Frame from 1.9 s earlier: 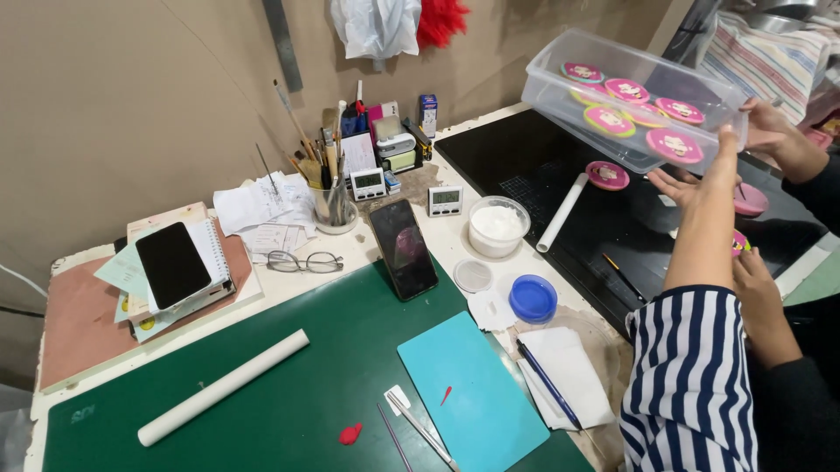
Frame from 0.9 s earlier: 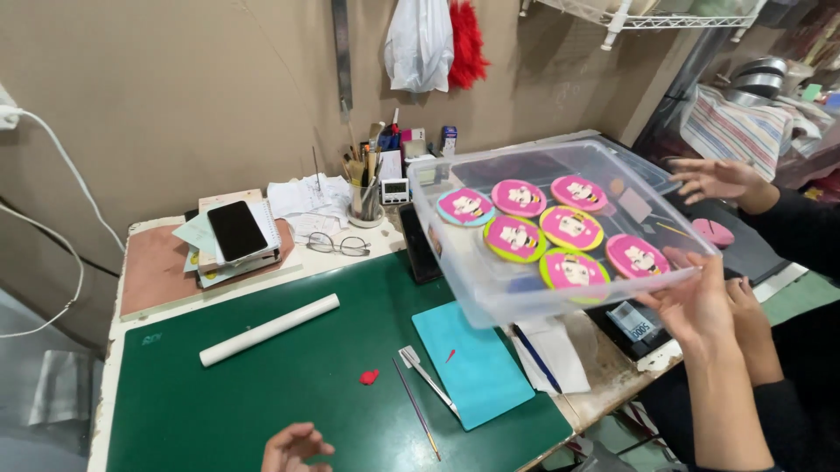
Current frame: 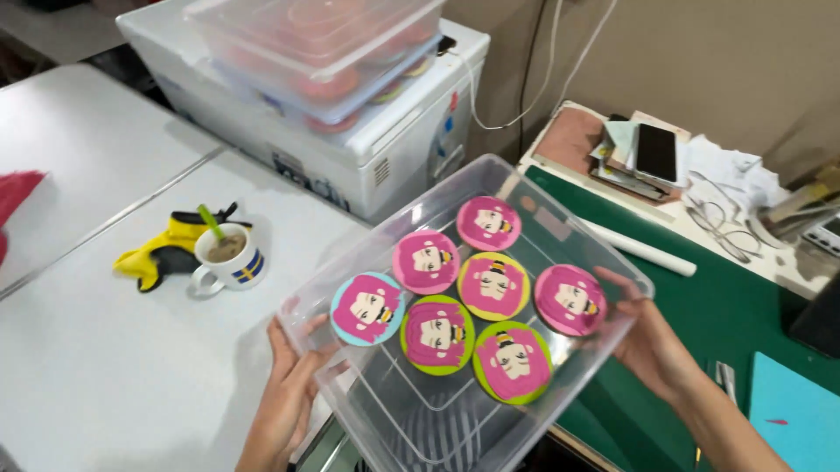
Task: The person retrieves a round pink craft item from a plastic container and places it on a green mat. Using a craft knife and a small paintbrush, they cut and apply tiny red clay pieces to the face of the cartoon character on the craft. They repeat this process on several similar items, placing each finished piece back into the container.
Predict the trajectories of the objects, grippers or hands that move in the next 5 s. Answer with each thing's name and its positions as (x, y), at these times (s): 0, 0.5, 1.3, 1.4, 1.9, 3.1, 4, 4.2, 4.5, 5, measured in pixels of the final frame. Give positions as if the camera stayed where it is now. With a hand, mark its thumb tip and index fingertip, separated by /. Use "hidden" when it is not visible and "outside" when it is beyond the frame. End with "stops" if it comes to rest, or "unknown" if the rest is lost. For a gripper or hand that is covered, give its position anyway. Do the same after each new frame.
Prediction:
clear plastic container: (462, 321) (292, 349) (454, 241) stops
round pink cartoon disc: (570, 299) (389, 281) (390, 276) (390, 276) (385, 278) (663, 394) (665, 388) stops
green-rimmed pink cartoon disc: (512, 361) (363, 352) (361, 335) (361, 335) (361, 335) hidden hidden hidden hidden hidden
thin purple paintbrush: (686, 400) (686, 400) (686, 400) (686, 400) (686, 400) (692, 415) outside outside outside (747, 431)
left hand: (326, 343)/(295, 301) (182, 416)/(155, 405) (208, 352)/(142, 334) (284, 320)/(264, 285) (388, 307)/(383, 257) (622, 417)/(687, 400) (621, 413)/(688, 392) (623, 412)/(688, 392) (623, 413)/(688, 392) (616, 412)/(688, 391)
right hand: (616, 305)/(592, 273) (416, 252)/(401, 247) (427, 262)/(427, 235) (445, 271)/(437, 239) (777, 401)/(778, 363) (682, 440)/(696, 446) outside outside outside (689, 427)/(718, 421)

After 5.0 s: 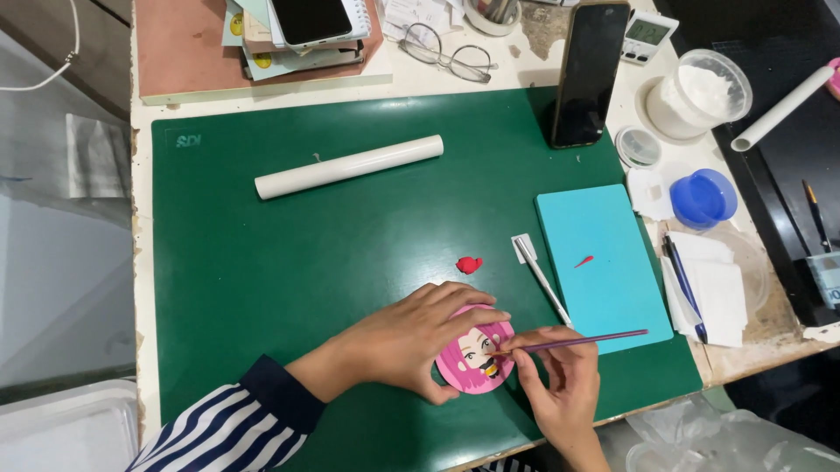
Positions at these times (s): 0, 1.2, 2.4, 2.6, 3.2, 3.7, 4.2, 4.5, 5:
thin purple paintbrush: (568, 342) (524, 305) stops
silver craft knife: (545, 285) (542, 280) (608, 345) (612, 337) (604, 337) (601, 324) (598, 346) (602, 321) (663, 324)
thin red clay sliver: (585, 261) (585, 261) (597, 285) (598, 285) (600, 284) (600, 278) (599, 271) (598, 267) (597, 280)
right hand: (522, 355)/(541, 332) (554, 310)/(565, 305) (577, 327)/(603, 340) (580, 319)/(610, 332) (576, 320)/(598, 334) (571, 309)/(597, 323) (567, 333)/(582, 326) (571, 304)/(598, 320) (657, 303)/(648, 265)

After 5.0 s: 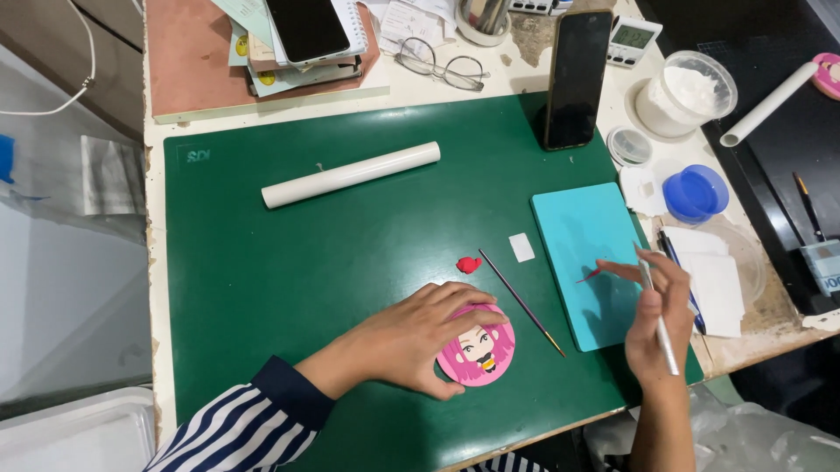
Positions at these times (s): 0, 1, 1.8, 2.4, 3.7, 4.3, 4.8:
silver craft knife: (656, 313) (637, 284) (621, 346) (647, 346) (624, 342) (633, 343) (518, 426)
left hand: (462, 395)/(500, 322) (462, 390)/(502, 325) (457, 386)/(502, 316) (458, 386)/(501, 317) (458, 386)/(502, 319) (480, 371)/(493, 317) (472, 352)/(456, 356)
right hand: (650, 293)/(641, 259) (594, 281)/(623, 292) (598, 305)/(603, 304) (643, 328)/(619, 302) (593, 312)/(599, 307) (595, 311)/(595, 309) (498, 382)/(500, 381)

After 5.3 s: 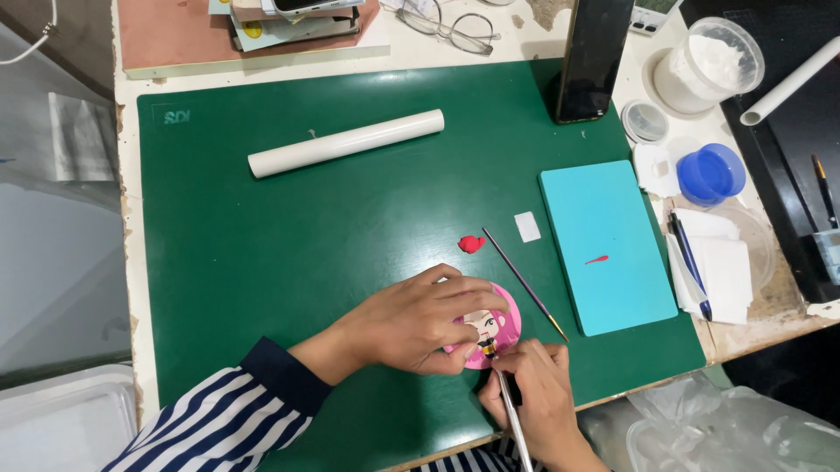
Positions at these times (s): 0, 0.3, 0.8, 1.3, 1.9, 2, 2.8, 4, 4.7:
silver craft knife: (513, 416) (512, 414) (512, 415) (516, 415) (525, 414) (525, 414) (526, 413) (540, 406) (541, 407)
left hand: (470, 339)/(451, 343) (474, 345)/(461, 344) (474, 344)/(468, 343) (475, 344)/(472, 342) (474, 345)/(460, 342) (472, 345)/(461, 343) (472, 347)/(461, 341) (474, 341)/(477, 334) (477, 340)/(463, 340)
right hand: (498, 365)/(496, 368) (499, 363)/(495, 368) (499, 363)/(495, 367) (498, 366)/(498, 368) (498, 367)/(499, 368) (497, 367)/(499, 368) (496, 365)/(500, 366) (517, 362)/(521, 360) (518, 363)/(522, 359)

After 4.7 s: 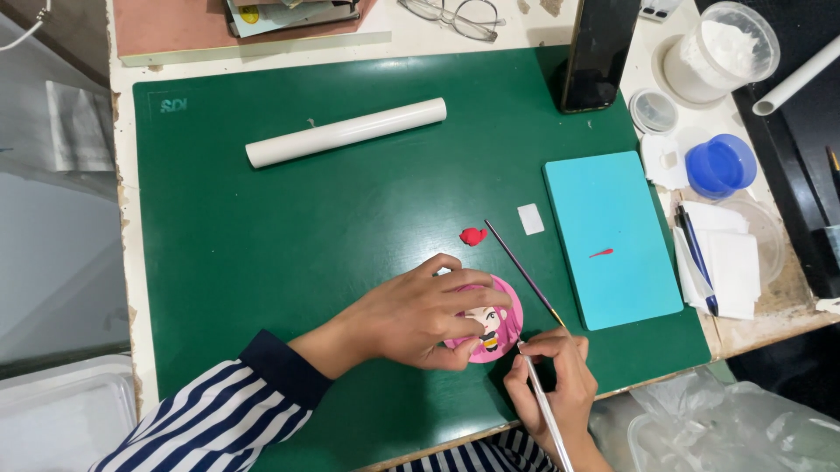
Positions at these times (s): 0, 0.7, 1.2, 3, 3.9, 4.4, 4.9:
round pink cartoon disc: (482, 319) (481, 319) (483, 319) (91, 455) (104, 440) stops
green-rimmed pink cartoon disc: hidden hidden hidden outside outside outside (424, 377)
thin purple paintbrush: (528, 277) (528, 277) (528, 277) (528, 277) hidden hidden (565, 324)
silver craft knife: (543, 403) (550, 406) (564, 415) (572, 316) hidden hidden hidden
left hand: (479, 335)/(464, 335) (483, 324)/(495, 310) (493, 320)/(484, 314) (141, 471)/(70, 431) outside outside (416, 413)/(443, 350)
right hand: (520, 358)/(524, 354) (519, 362)/(521, 362) (531, 376)/(531, 372) unknown

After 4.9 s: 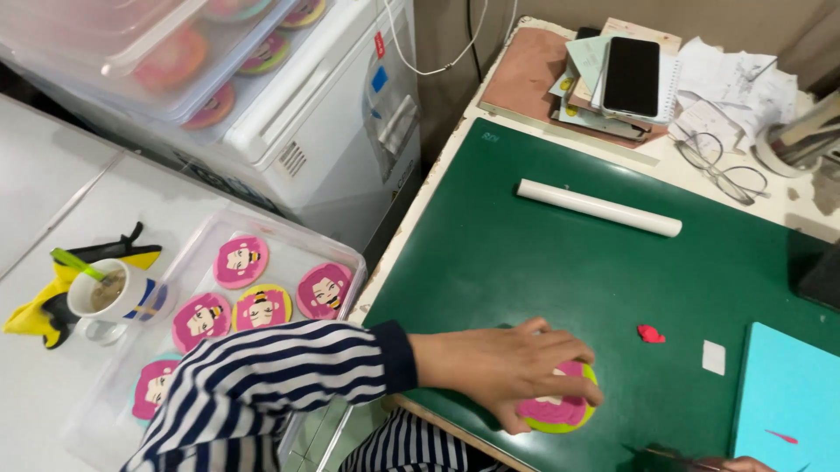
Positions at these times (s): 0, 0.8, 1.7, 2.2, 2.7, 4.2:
green-rimmed pink cartoon disc: (555, 393) (617, 397) (616, 398) (621, 392) (616, 383) (611, 376)
thin purple paintbrush: (696, 462) (733, 455) (721, 449) (756, 462) (697, 421) (697, 421)
left hand: (525, 421)/(585, 384) (578, 426)/(659, 381) (574, 427)/(660, 380) (570, 411)/(658, 381) (584, 418)/(660, 375) (579, 415)/(651, 385)
right hand: (692, 437)/(701, 438) (696, 455)/(701, 454) (690, 444)/(695, 442) (731, 461)/(742, 454) outside (778, 469)/(756, 462)

